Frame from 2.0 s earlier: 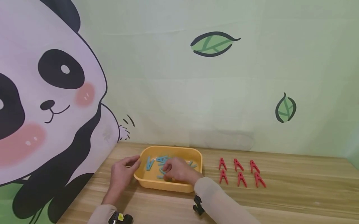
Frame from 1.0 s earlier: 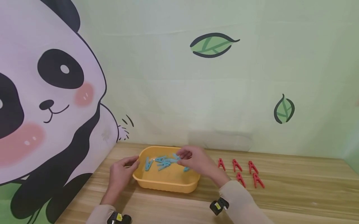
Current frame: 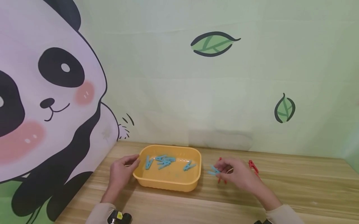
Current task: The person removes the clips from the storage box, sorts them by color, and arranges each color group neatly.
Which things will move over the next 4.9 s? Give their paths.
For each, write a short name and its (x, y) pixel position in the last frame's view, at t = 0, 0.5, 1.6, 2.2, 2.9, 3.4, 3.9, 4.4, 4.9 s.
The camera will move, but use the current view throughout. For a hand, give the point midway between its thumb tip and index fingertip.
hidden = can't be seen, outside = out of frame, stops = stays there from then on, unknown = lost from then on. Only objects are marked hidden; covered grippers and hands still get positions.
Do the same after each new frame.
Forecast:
blue clothespin: (215, 171) (219, 182) (219, 191) (220, 193) (221, 195) (223, 192) stops
right hand: (210, 167) (215, 177) (215, 186) (216, 182) stops

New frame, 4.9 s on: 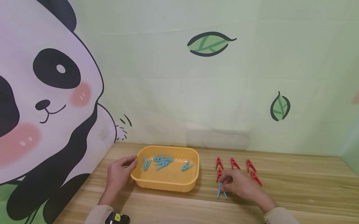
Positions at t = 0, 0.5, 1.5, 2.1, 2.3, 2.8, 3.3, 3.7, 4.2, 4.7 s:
right hand: (214, 180) (214, 179) (191, 157) (181, 159) (180, 161) (180, 162) (180, 161) (181, 163) (177, 163) (178, 159)

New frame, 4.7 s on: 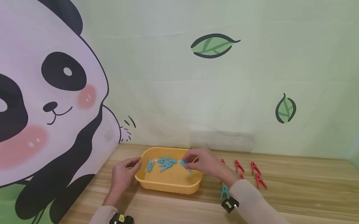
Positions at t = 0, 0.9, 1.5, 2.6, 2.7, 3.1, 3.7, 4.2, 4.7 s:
blue clothespin: (186, 166) (211, 172) (231, 181) (244, 197) (244, 197) stops
right hand: (181, 161) (205, 166) (222, 173) (234, 187) (234, 188) (238, 190) stops

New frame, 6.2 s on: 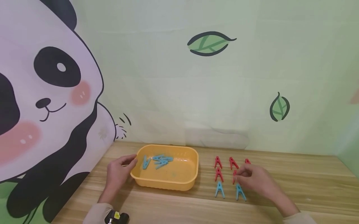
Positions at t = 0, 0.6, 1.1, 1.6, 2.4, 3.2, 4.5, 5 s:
right hand: (228, 172) (205, 160) (181, 155) (167, 153) (163, 158) (163, 161) (162, 164) (163, 157)

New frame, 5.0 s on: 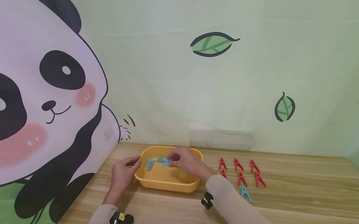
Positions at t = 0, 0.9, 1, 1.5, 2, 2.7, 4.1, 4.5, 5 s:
blue clothespin: (168, 162) (191, 170) (195, 171) (213, 174) (231, 174) (250, 179) (264, 197) stops
right hand: (167, 159) (188, 166) (191, 167) (207, 169) (224, 169) (242, 175) (257, 186) stops

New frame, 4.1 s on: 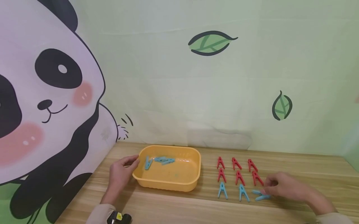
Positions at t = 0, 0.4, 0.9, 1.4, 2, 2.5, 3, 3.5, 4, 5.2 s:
right hand: (255, 185) (254, 185) (252, 183) (252, 184) (252, 183) (252, 182) (252, 181) (241, 171) (209, 162) (167, 155)

